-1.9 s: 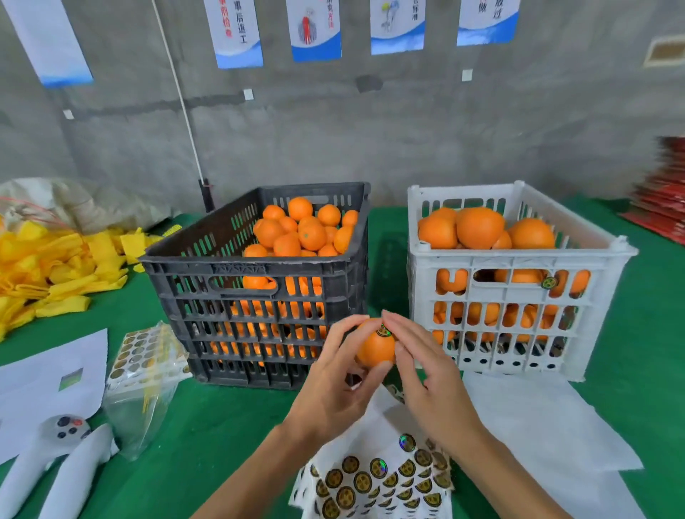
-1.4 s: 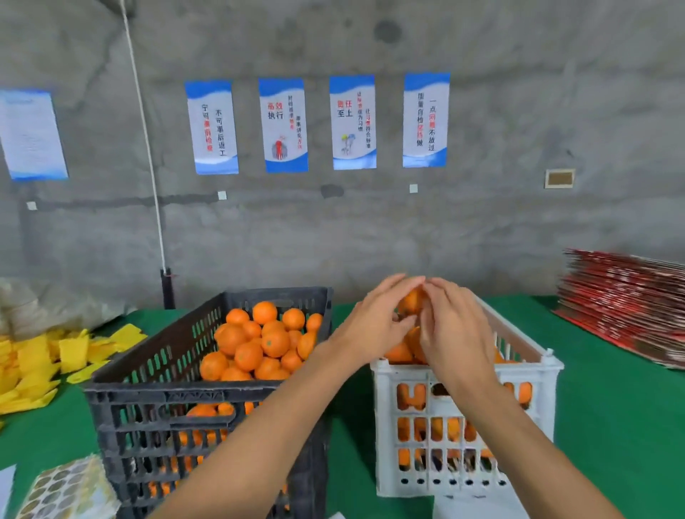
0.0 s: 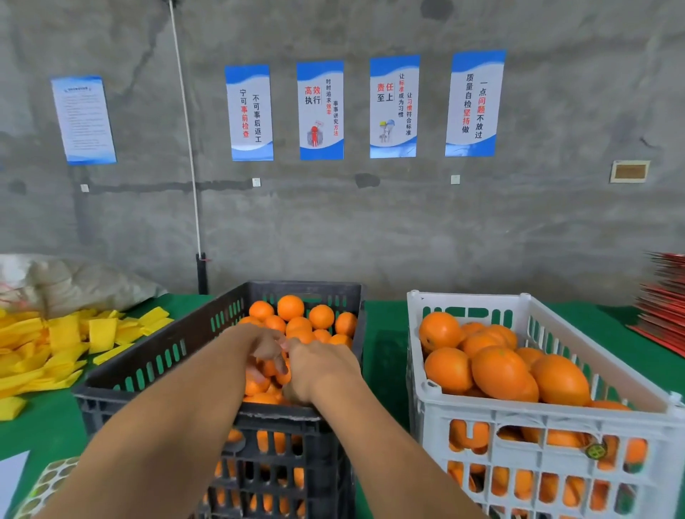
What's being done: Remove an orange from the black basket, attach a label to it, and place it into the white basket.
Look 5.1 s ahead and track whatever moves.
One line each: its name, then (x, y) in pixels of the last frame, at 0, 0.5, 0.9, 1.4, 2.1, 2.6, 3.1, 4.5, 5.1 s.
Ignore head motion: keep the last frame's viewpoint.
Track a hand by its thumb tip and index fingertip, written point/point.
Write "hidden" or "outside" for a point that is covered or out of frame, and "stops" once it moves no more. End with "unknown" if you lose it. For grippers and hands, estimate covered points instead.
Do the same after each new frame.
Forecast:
orange: hidden (286, 301) (323, 363) outside outside outside outside (477, 340) (477, 340)
left hand: (279, 372)/(286, 348) (299, 310)/(290, 290) (328, 386)/(307, 342) outside outside outside outside (266, 398)/(256, 395) (310, 355)/(293, 332)
right hand: (291, 382)/(292, 340) (298, 315)/(299, 292) (342, 418)/(339, 383) outside outside outside outside (287, 371)/(283, 372) (320, 339)/(314, 340)

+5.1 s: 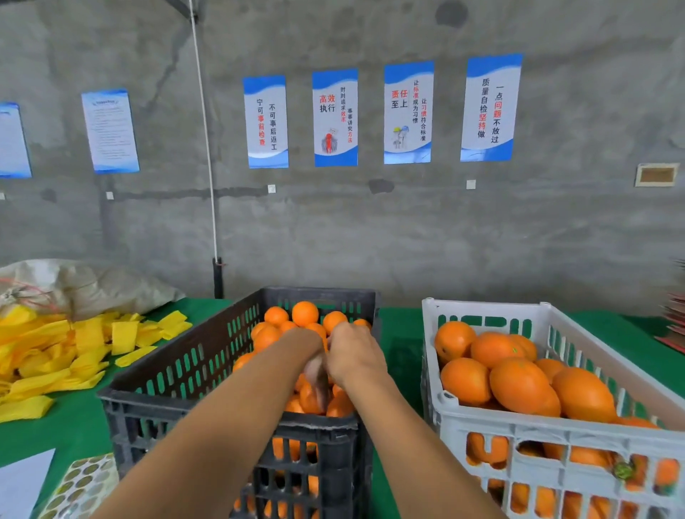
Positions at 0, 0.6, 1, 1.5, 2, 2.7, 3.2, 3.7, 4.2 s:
orange: hidden hidden hidden (338, 454) outside outside outside outside outside
left hand: (326, 363)/(309, 340) (334, 366)/(329, 375) (327, 332)/(326, 324) (372, 468)/(350, 407) outside outside outside outside outside
right hand: (336, 348)/(331, 349) (338, 361)/(337, 353) (328, 326)/(325, 306) (337, 475)/(329, 426) outside outside outside outside outside

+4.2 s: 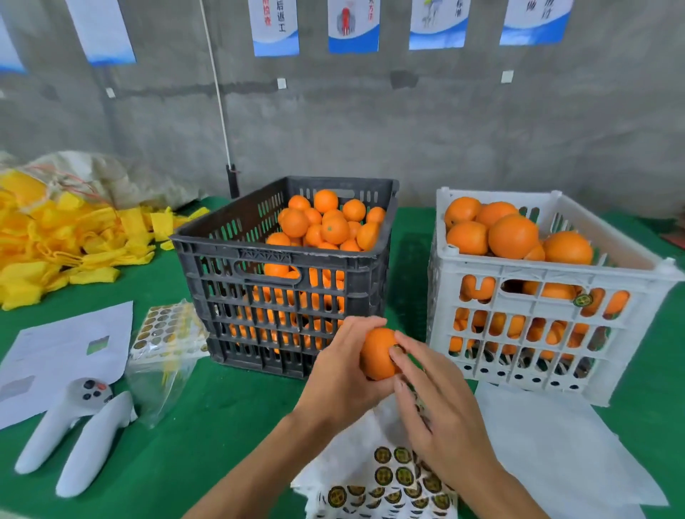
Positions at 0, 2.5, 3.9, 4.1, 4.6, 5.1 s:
orange: (380, 353) hidden (616, 243) stops
round gold and black sticker: hidden hidden (379, 447) (379, 447) (379, 447) (380, 414)
left hand: (406, 376)/(390, 324) (307, 261)/(292, 267) (374, 407)/(354, 378) (376, 408)/(356, 378) (374, 407)/(355, 379) (378, 415)/(357, 377)
right hand: (397, 382)/(393, 345) (325, 256)/(330, 254) (395, 445)/(386, 399) (385, 455)/(375, 412) (377, 448)/(364, 427) (390, 420)/(382, 414)

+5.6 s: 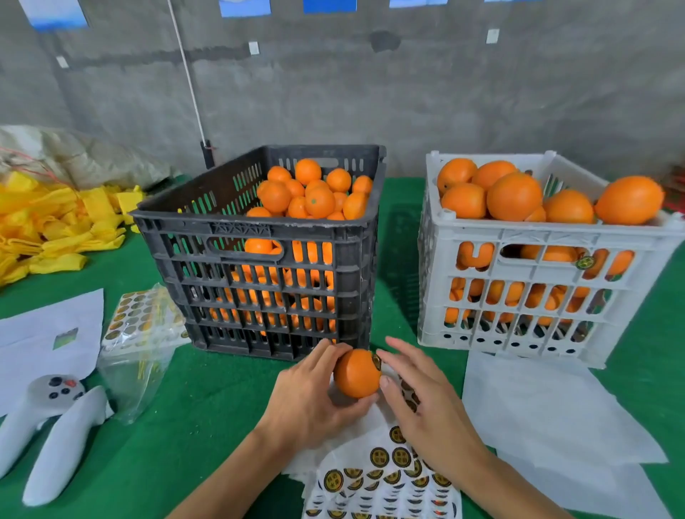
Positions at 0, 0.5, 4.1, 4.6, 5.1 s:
orange: (358, 372) (437, 218) (403, 348) stops
orange: hidden hidden hidden (401, 140) (371, 364)
round gold and black sticker: (377, 362) hidden (385, 341) stops
left hand: (381, 398)/(355, 352) (465, 238)/(446, 186) unknown
right hand: (381, 379)/(374, 346) (471, 234)/(483, 188) (323, 211)/(325, 182) (381, 197)/(373, 142) (401, 402)/(393, 371)

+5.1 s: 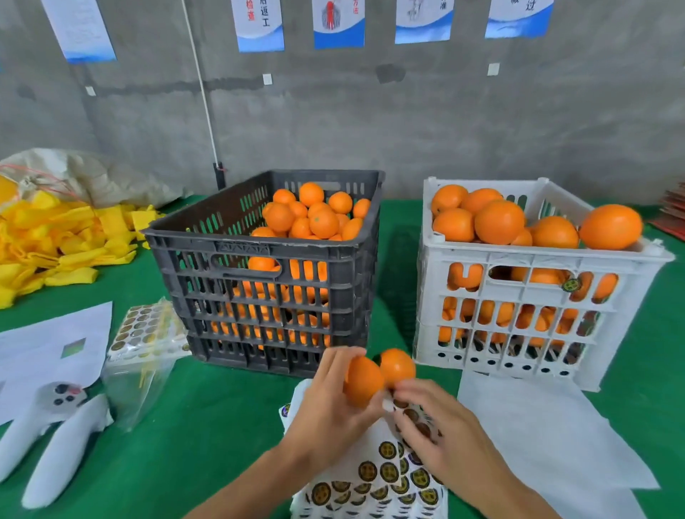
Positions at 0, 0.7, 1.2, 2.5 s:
orange: (362, 381) (356, 383) (365, 392) (478, 207)
round gold and black sticker: hidden (385, 442) (393, 404) hidden
left hand: (388, 394)/(373, 353) (370, 387)/(357, 354) (386, 408)/(372, 363) (475, 230)/(464, 171)
right hand: (389, 418)/(383, 388) (376, 449)/(372, 428) (403, 398)/(391, 400) (481, 216)/(500, 184)

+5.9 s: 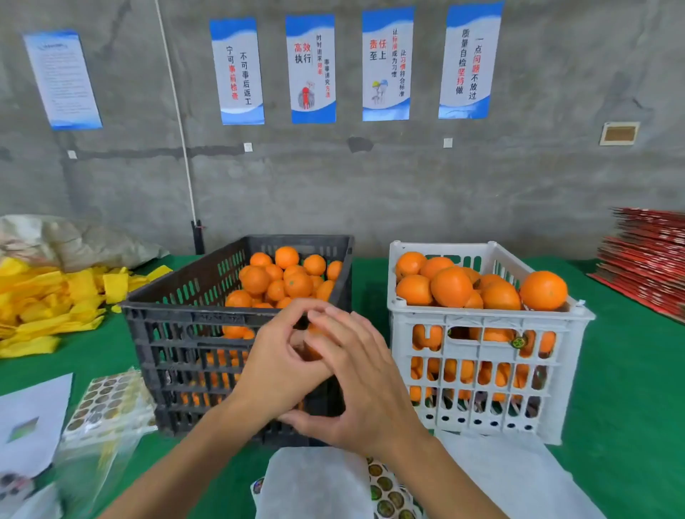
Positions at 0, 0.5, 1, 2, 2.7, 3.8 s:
orange: (316, 336) (333, 450) (330, 446) (336, 456) (338, 450) (354, 380)
round gold and black sticker: hidden hidden outside (351, 459) (351, 454) (369, 372)
right hand: (282, 406)/(307, 326) (359, 490)/(357, 459) outside/(326, 507) (362, 460)/(352, 454) (358, 453)/(352, 445) (351, 417)/(372, 359)

